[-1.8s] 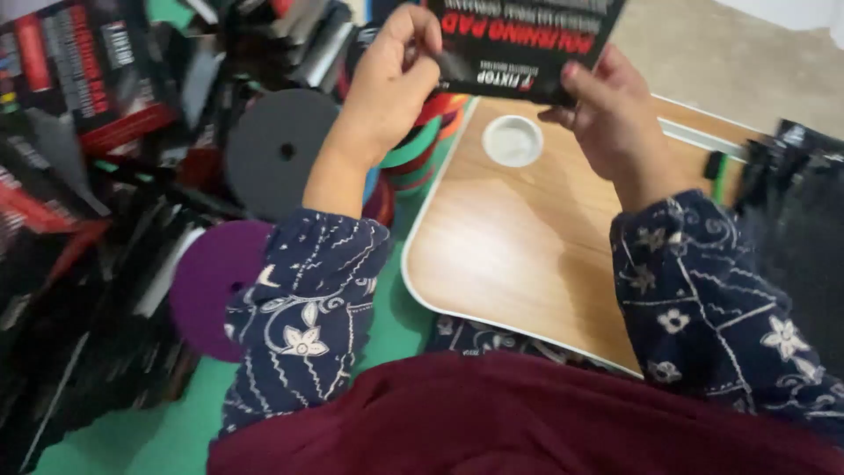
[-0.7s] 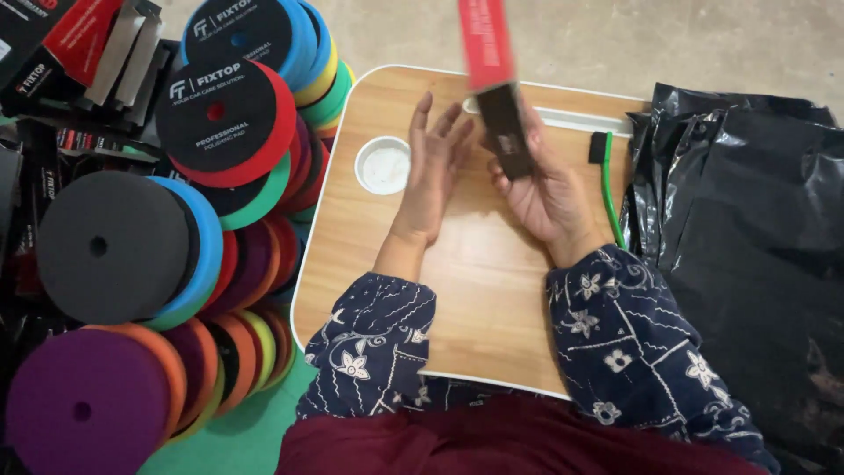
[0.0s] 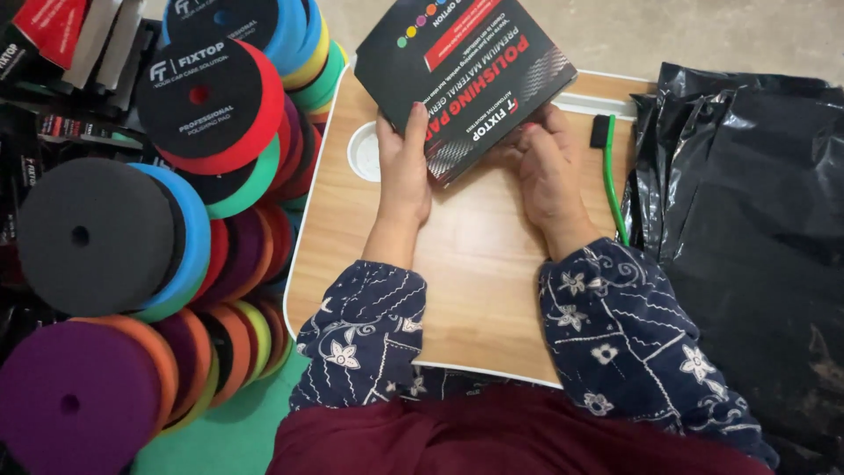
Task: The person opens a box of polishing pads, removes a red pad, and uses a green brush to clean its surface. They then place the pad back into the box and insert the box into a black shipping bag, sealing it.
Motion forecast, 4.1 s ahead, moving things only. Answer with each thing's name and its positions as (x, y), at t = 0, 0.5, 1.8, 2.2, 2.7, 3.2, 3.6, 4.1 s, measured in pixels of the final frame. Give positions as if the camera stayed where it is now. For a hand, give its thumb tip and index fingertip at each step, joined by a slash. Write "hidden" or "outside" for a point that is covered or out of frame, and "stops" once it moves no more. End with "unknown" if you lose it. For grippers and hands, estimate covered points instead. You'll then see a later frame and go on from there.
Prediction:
black Fixtop polishing pad box: (466, 79) (462, 82) (454, 86) (449, 88) (452, 80) (547, 96) (535, 104) (563, 113)
left hand: (420, 101)/(400, 87) (423, 108)/(406, 88) (406, 106)/(391, 86) (412, 106)/(382, 81) (439, 115)/(398, 90) (475, 164)/(459, 136) (481, 159)/(468, 152) (550, 236)/(533, 179)
right hand: (522, 132)/(523, 110) (507, 134)/(513, 99) (508, 152)/(510, 106) (509, 125)/(531, 91) (519, 148)/(534, 91) (617, 97)/(653, 32) (623, 131)/(610, 90) (698, 101)/(663, 67)

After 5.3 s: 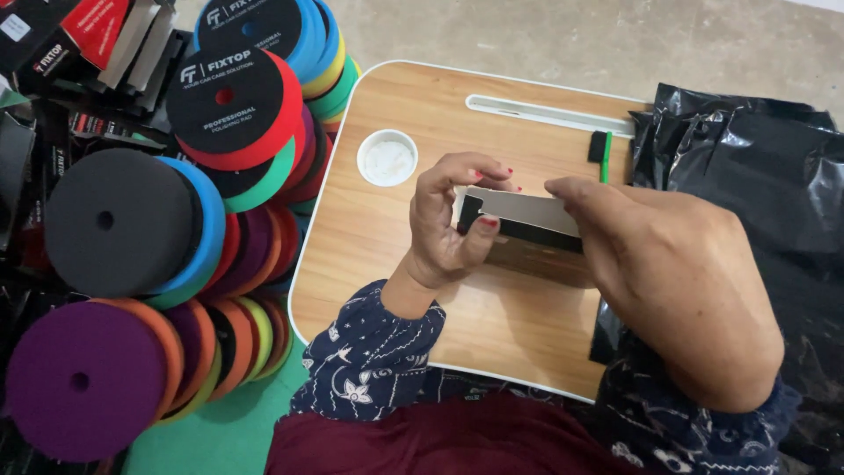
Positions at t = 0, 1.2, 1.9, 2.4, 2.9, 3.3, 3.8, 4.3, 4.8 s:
black Fixtop polishing pad box: (527, 235) (571, 229) (583, 235) (584, 233) (546, 235) (539, 230) (538, 231) (579, 239) (552, 210)
left hand: (489, 214)/(471, 180) (496, 203)/(483, 181) (496, 198)/(486, 184) (499, 198)/(489, 181) (498, 200)/(488, 186) (494, 203)/(474, 168) (496, 208)/(483, 201) (493, 202)/(488, 206) (455, 183)/(461, 175)
right hand: (594, 218)/(564, 197) (665, 195)/(652, 167) (708, 220)/(708, 152) (654, 291)/(632, 254) (620, 276)/(595, 255) (566, 223)/(588, 193) (574, 182)/(582, 172) (664, 214)/(669, 159) (672, 225)/(664, 186)

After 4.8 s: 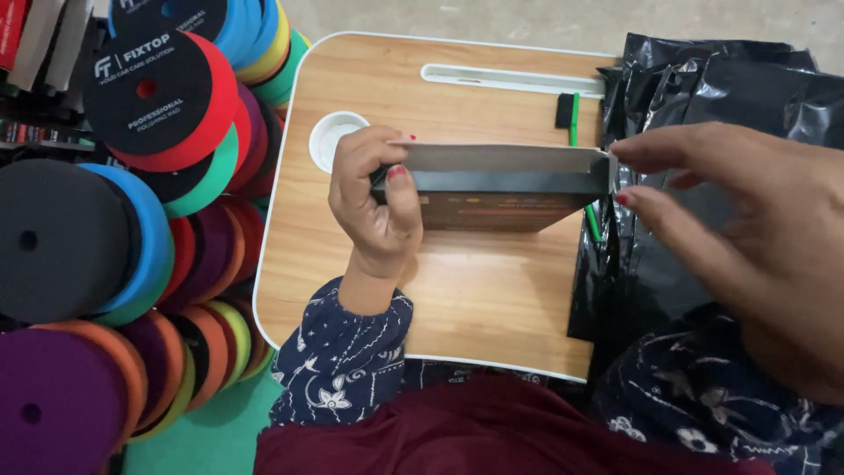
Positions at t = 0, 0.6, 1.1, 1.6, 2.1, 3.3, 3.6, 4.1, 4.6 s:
left hand: (391, 166)/(399, 157) (394, 165)/(405, 135) (401, 174)/(418, 151) (402, 166)/(422, 141) (407, 168)/(421, 154) (419, 199)/(431, 171) (419, 203)/(445, 159) (424, 195)/(468, 157) (444, 250)/(438, 149)
right hand: (628, 194)/(619, 150) (614, 183)/(602, 146) (585, 161)/(578, 124) (621, 207)/(598, 121) (599, 197)/(589, 164) (578, 195)/(566, 182) (579, 191)/(569, 175) (571, 178)/(575, 174) (592, 156)/(578, 165)

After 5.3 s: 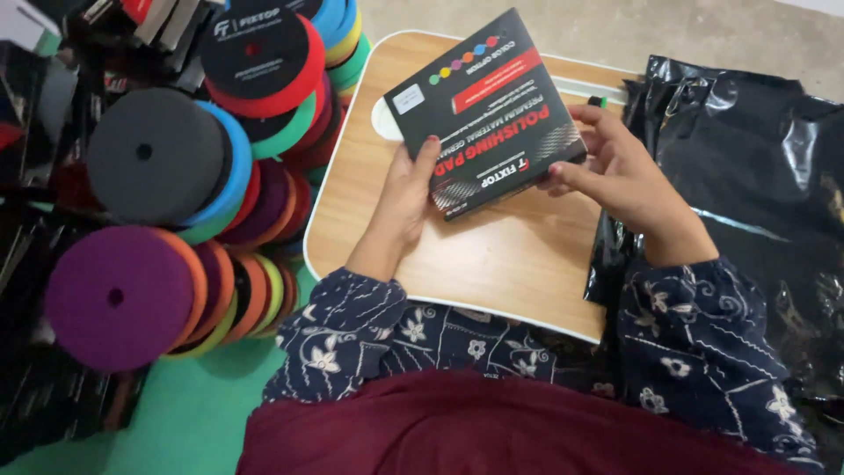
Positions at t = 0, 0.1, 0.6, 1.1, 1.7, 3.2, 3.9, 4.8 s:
black Fixtop polishing pad box: (485, 116) (485, 127) (483, 160) (502, 173) stops
red polishing pad with black backing: (261, 61) (261, 61) (261, 61) (261, 61) (263, 59) (522, 86) (515, 118) (530, 120)
green brush with black bristles: (599, 104) (599, 104) (599, 104) (599, 104) (599, 104) (599, 133) (565, 108) (593, 76)
left hand: (432, 134)/(432, 128) (438, 145)/(425, 136) (442, 176)/(393, 138) (399, 191)/(387, 152) (317, 127)/(281, 80) (499, 95)/(505, 76) (473, 104)/(509, 90) (497, 100)/(533, 92)
right hand: (551, 169)/(563, 103) (538, 180)/(555, 123) (545, 177)/(557, 157) (476, 125)/(485, 120) (282, 40)/(323, 34) (608, 158)/(624, 161) (609, 146)/(595, 119) (625, 135)/(618, 104)

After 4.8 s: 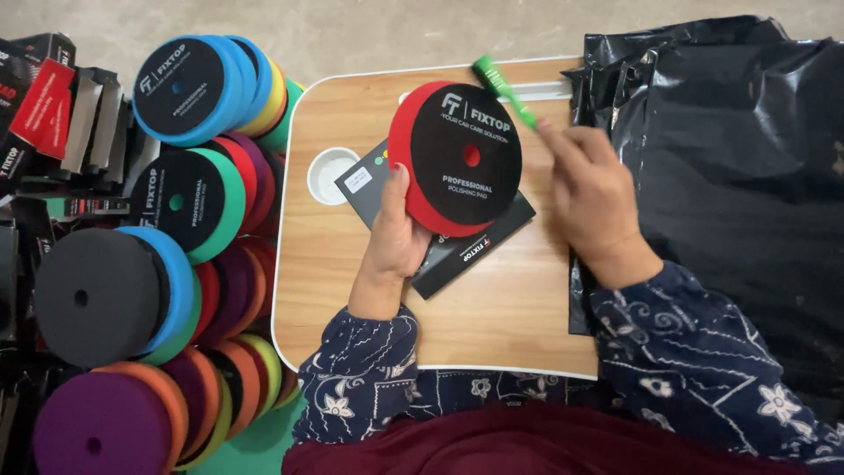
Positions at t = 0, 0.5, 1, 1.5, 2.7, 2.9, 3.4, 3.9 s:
red polishing pad with black backing: (456, 158) (427, 140) (405, 135) (384, 130) (412, 139) (429, 147) (454, 144) (488, 153)
green brush with black bristles: (510, 96) (497, 110) (501, 108) (492, 114) (512, 94) (467, 173) (571, 84) (562, 67)
left hand: (398, 166)/(441, 140) (373, 160)/(408, 129) (345, 161)/(377, 127) (327, 164)/(355, 126) (347, 163)/(386, 130) (367, 162)/(405, 135) (486, 226)/(445, 143) (515, 241)/(459, 157)
right hand: (558, 157)/(540, 127) (551, 163)/(530, 137) (561, 161)/(536, 132) (553, 164)/(527, 138) (569, 156)/(545, 128) (525, 194)/(499, 181) (578, 155)/(567, 117) (553, 161)/(559, 128)

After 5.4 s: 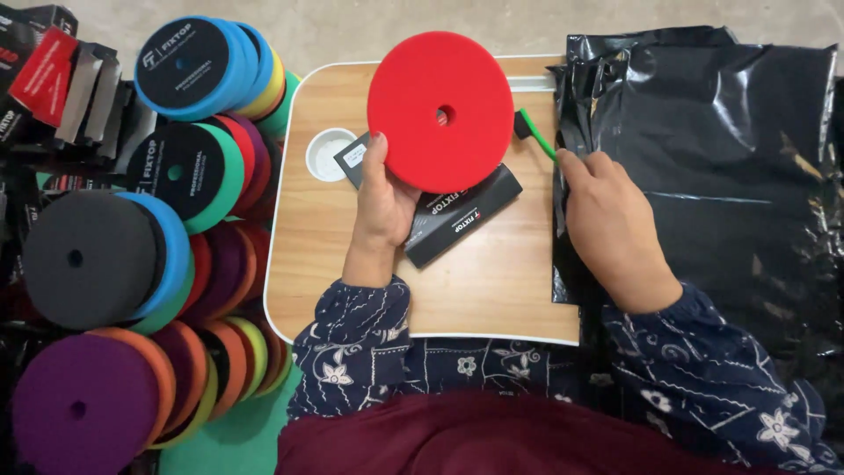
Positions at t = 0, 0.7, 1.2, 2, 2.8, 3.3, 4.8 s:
black Fixtop polishing pad box: (442, 205) (442, 205) (442, 205) (430, 176) (452, 131) (480, 154) (503, 173)
red polishing pad with black backing: (440, 112) (460, 132) (447, 156) (528, 111) outside (684, 11) (511, 73)
green brush with black bristles: (538, 137) (551, 135) (552, 161) (548, 232) stops
left hand: (379, 135)/(391, 106) (409, 155)/(405, 112) (387, 179)/(398, 142) (390, 283)/(417, 226) (373, 144)/(383, 124) (390, 111)/(371, 107) (405, 130)/(414, 84)
right hand: (579, 185)/(560, 156) (593, 198)/(576, 165) (587, 211)/(576, 178) (543, 171)/(542, 143) (594, 66)/(587, 46) (810, 124)/(827, 94) (578, 78)/(582, 18)

